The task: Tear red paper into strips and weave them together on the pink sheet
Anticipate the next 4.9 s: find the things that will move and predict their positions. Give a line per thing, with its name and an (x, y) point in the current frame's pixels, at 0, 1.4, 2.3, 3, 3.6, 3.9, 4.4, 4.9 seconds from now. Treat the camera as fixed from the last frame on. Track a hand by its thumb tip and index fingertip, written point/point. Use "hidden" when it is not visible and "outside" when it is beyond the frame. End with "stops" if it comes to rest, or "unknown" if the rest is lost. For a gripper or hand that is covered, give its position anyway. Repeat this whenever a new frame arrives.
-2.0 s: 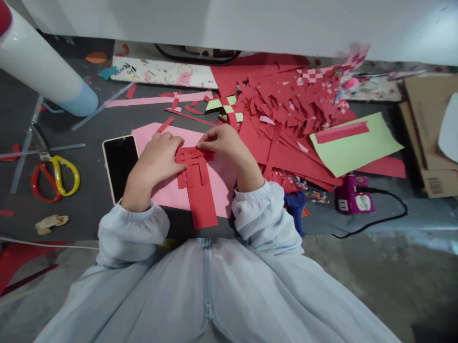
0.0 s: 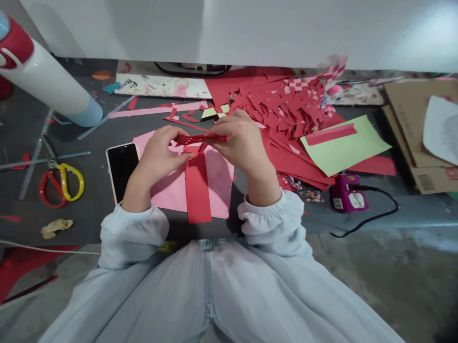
woven red paper strips: (199, 140) (199, 165) (199, 165) (197, 166) (198, 166) (200, 166) (200, 164) (199, 161)
left hand: (189, 154)/(188, 142) (189, 175)/(189, 175) (191, 174)/(193, 174) (185, 174)/(189, 173) (188, 168)/(190, 170) (191, 175)/(190, 178) (191, 175)/(199, 179) (195, 177)/(205, 174)
right hand: (205, 135)/(203, 142) (211, 176)/(212, 168) (210, 178)/(209, 176) (212, 174)/(207, 173) (211, 174)/(210, 173) (211, 176)/(211, 176) (211, 176)/(207, 171) (212, 166)/(207, 165)

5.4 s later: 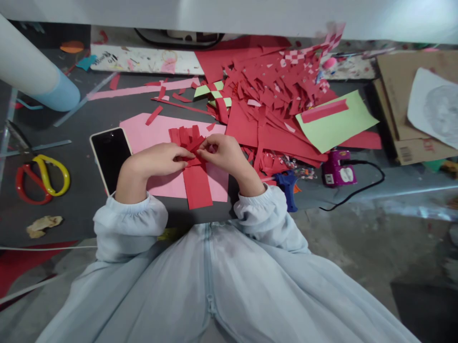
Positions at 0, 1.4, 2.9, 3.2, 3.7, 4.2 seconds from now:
right hand: (201, 152)/(201, 154) (206, 157)/(206, 158) (201, 160)/(200, 161) (200, 160)/(200, 162) (199, 161)/(199, 164) (200, 161)/(198, 166)

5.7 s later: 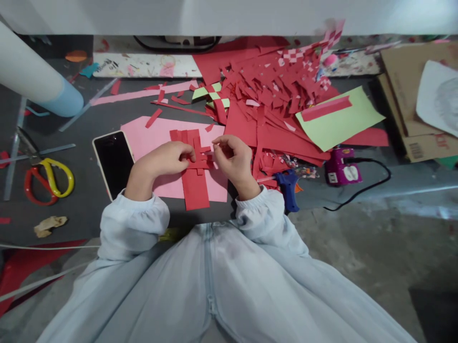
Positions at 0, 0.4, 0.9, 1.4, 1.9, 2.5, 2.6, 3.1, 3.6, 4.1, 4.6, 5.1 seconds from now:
woven red paper strips: (196, 152) (191, 152) (190, 151) (189, 147) (186, 140) (188, 135) (190, 130) (184, 98) (169, 105) (173, 108) (174, 107) (181, 110)
wide red paper rectangle: (195, 181) (195, 181) (195, 181) (197, 181) (204, 174) (202, 164) stops
left hand: (182, 163)/(193, 163) (171, 144)/(176, 146) (181, 158)/(168, 166) (184, 159)/(169, 165) (183, 154)/(172, 164) (174, 152)/(169, 164) (173, 151)/(172, 161) (190, 121)/(189, 121) (172, 104)/(176, 113) (183, 109)/(184, 124) (182, 110)/(182, 124) (190, 115)/(188, 132)
right hand: (217, 147)/(212, 145) (205, 160)/(208, 160) (200, 174)/(208, 174) (200, 164)/(201, 166) (195, 145)/(201, 148) (192, 137)/(208, 129) (193, 134)/(210, 127) (185, 106)/(207, 97) (185, 111)/(196, 101) (191, 116)/(194, 122) (184, 128)/(190, 125) (193, 107)/(201, 122)

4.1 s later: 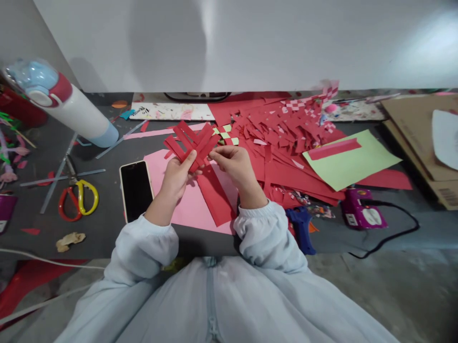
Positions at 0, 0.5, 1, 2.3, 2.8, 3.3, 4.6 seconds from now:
left hand: (200, 147)/(200, 158) (200, 148)/(198, 158) (206, 152)/(203, 164) (208, 156)/(201, 161) (199, 150)/(193, 152) (199, 150)/(193, 150) (190, 147)/(185, 143)
right hand: (207, 153)/(209, 157) (201, 164)/(205, 159) (209, 147)/(215, 157) (211, 144)/(214, 155) (208, 149)/(214, 146) (203, 152)/(207, 152) (207, 169)/(203, 154)

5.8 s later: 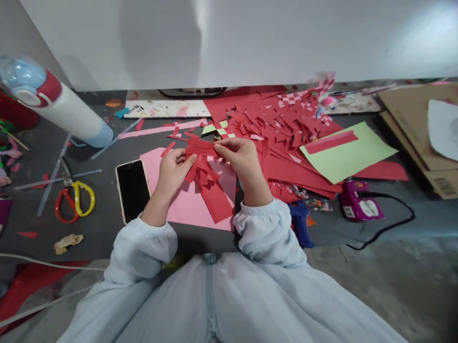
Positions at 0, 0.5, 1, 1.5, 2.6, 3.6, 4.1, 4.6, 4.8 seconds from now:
woven red paper strips: (200, 153) (198, 148) (186, 141) (187, 142) (197, 146) (198, 146) (197, 146) (200, 147) (203, 147)
left hand: (199, 155)/(196, 154) (205, 157)/(198, 161) (195, 148)/(188, 155) (195, 149)/(191, 154) (202, 152)/(200, 159) (188, 141)/(195, 153) (203, 153)/(202, 162) (207, 158)/(204, 167) (205, 153)/(198, 169)
right hand: (213, 145)/(213, 147) (223, 130)/(215, 142) (196, 162)/(203, 150) (199, 154)/(207, 160) (203, 147)/(208, 154) (202, 149)/(204, 152) (204, 148)/(206, 154) (203, 149)/(206, 153) (204, 146)/(208, 147)

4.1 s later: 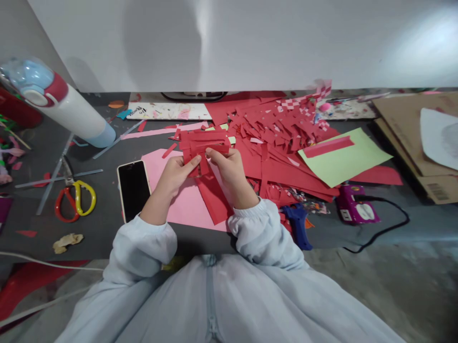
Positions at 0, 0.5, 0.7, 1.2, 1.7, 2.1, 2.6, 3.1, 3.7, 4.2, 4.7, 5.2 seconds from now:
woven red paper strips: (198, 148) (202, 148) (205, 148) (206, 145) (202, 149) (206, 155) (207, 156) (209, 159) (209, 160) (203, 155) (206, 155) (202, 151)
left hand: (204, 154)/(203, 164) (208, 159)/(205, 168) (206, 155)/(199, 170) (201, 152)/(199, 168) (210, 161)/(206, 168) (215, 166)/(208, 175) (215, 169)/(209, 177) (216, 170)/(211, 179) (219, 172)/(211, 174) (211, 166)/(209, 164) (214, 168)/(207, 173) (212, 163)/(209, 166)
right hand: (205, 149)/(207, 155) (204, 150)/(207, 155) (206, 148)/(210, 149) (208, 146)/(212, 149) (204, 150)/(205, 150) (213, 146)/(220, 136) (215, 147)/(216, 144) (217, 147)/(221, 149) (215, 148)/(222, 144) (211, 152)/(213, 154) (214, 146)/(217, 151) (211, 147)/(212, 153)

